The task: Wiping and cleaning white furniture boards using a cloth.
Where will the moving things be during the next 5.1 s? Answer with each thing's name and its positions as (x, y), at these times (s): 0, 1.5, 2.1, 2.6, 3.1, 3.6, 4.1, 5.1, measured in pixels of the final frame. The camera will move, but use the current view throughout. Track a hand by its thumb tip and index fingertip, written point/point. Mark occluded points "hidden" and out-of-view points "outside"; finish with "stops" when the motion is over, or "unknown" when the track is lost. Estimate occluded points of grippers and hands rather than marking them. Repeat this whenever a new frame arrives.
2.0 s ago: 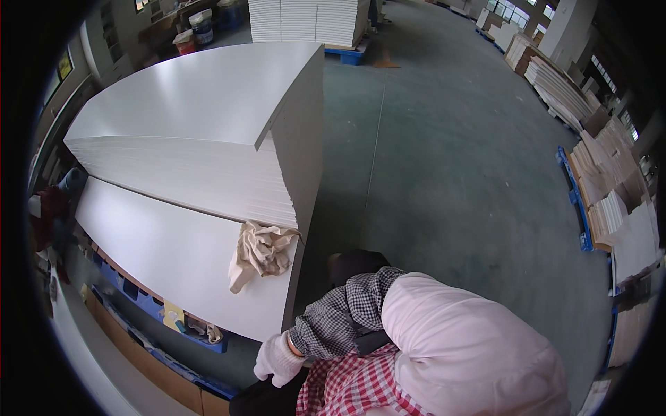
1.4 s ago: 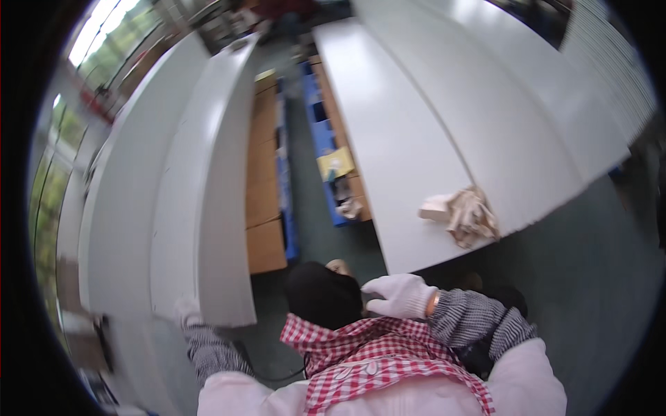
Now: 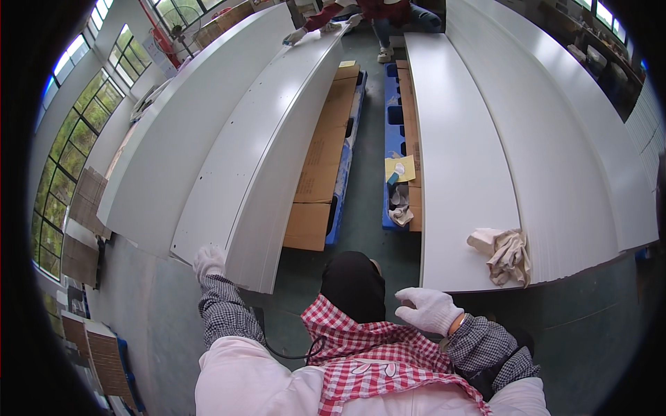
left hand: (213, 248)/(203, 250) (214, 248)/(203, 250) (213, 247)/(203, 250) (213, 247)/(203, 250) (213, 248)/(202, 250) (214, 246)/(203, 248) (217, 248)/(210, 250) (237, 267)/(221, 257)

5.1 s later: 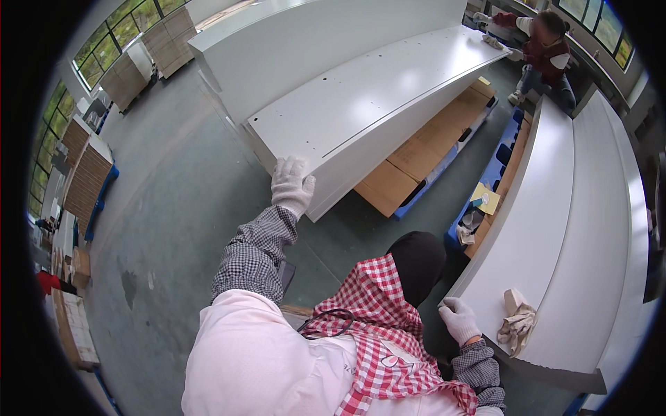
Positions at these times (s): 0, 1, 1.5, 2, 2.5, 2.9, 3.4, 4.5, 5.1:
beige cloth: (516, 322) (516, 322) (516, 322) (516, 322) (516, 322) (516, 322) (516, 322) (516, 322) (511, 307)
left hand: (310, 179)/(299, 159) (307, 185)/(295, 166) (338, 165)/(324, 137) (343, 160)/(326, 134) (335, 156)/(318, 131) (327, 155)/(313, 130) (328, 154)/(314, 130) (281, 150)/(273, 133) (496, 276)/(494, 268)

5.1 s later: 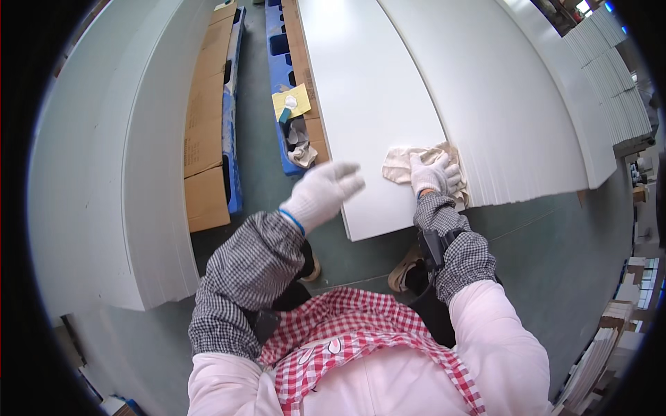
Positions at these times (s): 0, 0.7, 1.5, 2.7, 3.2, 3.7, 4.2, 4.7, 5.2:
beige cloth: (421, 166) (395, 72) (379, 199) (457, 203) (405, 214) (446, 156) (371, 151) (445, 179) (388, 220)
long white furniture board: (362, 78) (362, 78) (362, 78) (372, 98) (362, 91) (346, 86) (356, 88) (360, 94) (359, 109)
left hand: (359, 183)/(353, 171) (352, 217)/(351, 202) (349, 198)/(341, 183) (359, 243)/(339, 203) (327, 210)/(322, 205) (323, 212)/(321, 213) (322, 222)/(320, 214) (332, 210)/(328, 211) (307, 186)/(318, 192)
right hand: (413, 155)/(447, 156) (384, 70)/(413, 67) (369, 226)/(366, 205) (435, 191)/(450, 185) (356, 215)/(373, 192) (412, 146)/(430, 138) (320, 165)/(330, 139) (403, 176)/(416, 158) (366, 240)/(370, 221)

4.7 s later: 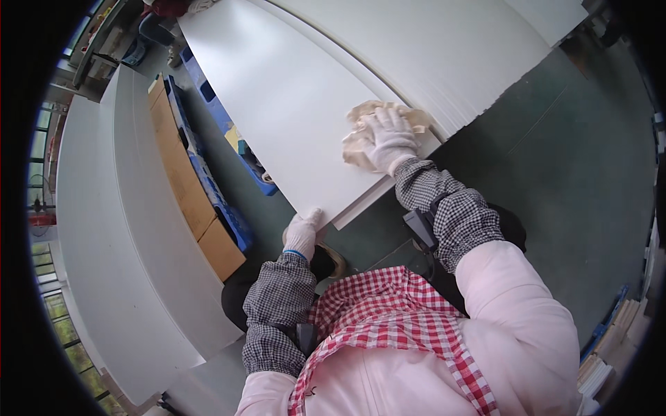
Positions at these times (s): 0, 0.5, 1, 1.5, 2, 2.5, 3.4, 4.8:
beige cloth: (381, 131) (354, 193) (414, 146) (374, 159) (362, 169) (390, 158) (403, 160) (291, 78)
long white furniture board: (286, 94) (289, 111) (286, 116) (263, 85) (259, 89) (258, 71) (258, 83) (258, 81)
left hand: (315, 209)/(316, 210) (284, 199)/(300, 198) (291, 193)/(308, 193) (312, 191)/(321, 198) (305, 191)/(314, 198) (339, 149)/(347, 146) (317, 178)/(324, 188) (327, 207)/(327, 214)
right hand: (357, 145)/(362, 120) (354, 222)/(350, 203) (415, 140)/(408, 120) (362, 181)/(360, 151) (354, 197)/(342, 167) (370, 154)/(373, 134) (402, 130)/(392, 136) (270, 97)/(274, 72)

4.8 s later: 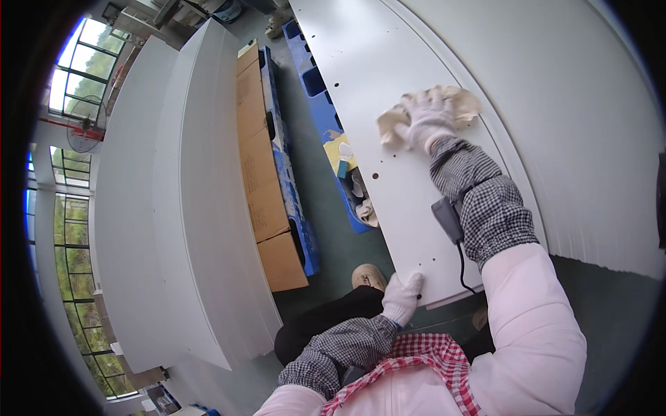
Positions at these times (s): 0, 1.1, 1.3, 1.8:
beige cloth: (427, 114) (516, 230) (483, 235) (527, 251)
long white furniture board: (401, 114) (431, 195) (431, 195) (433, 170)
left hand: (419, 273)/(412, 273) (360, 264)/(371, 279) (365, 261)/(383, 271) (407, 260)/(411, 261)
right hand: (397, 128)/(408, 97) (489, 241)/(493, 216) (454, 246)/(471, 218) (513, 259)/(515, 237)

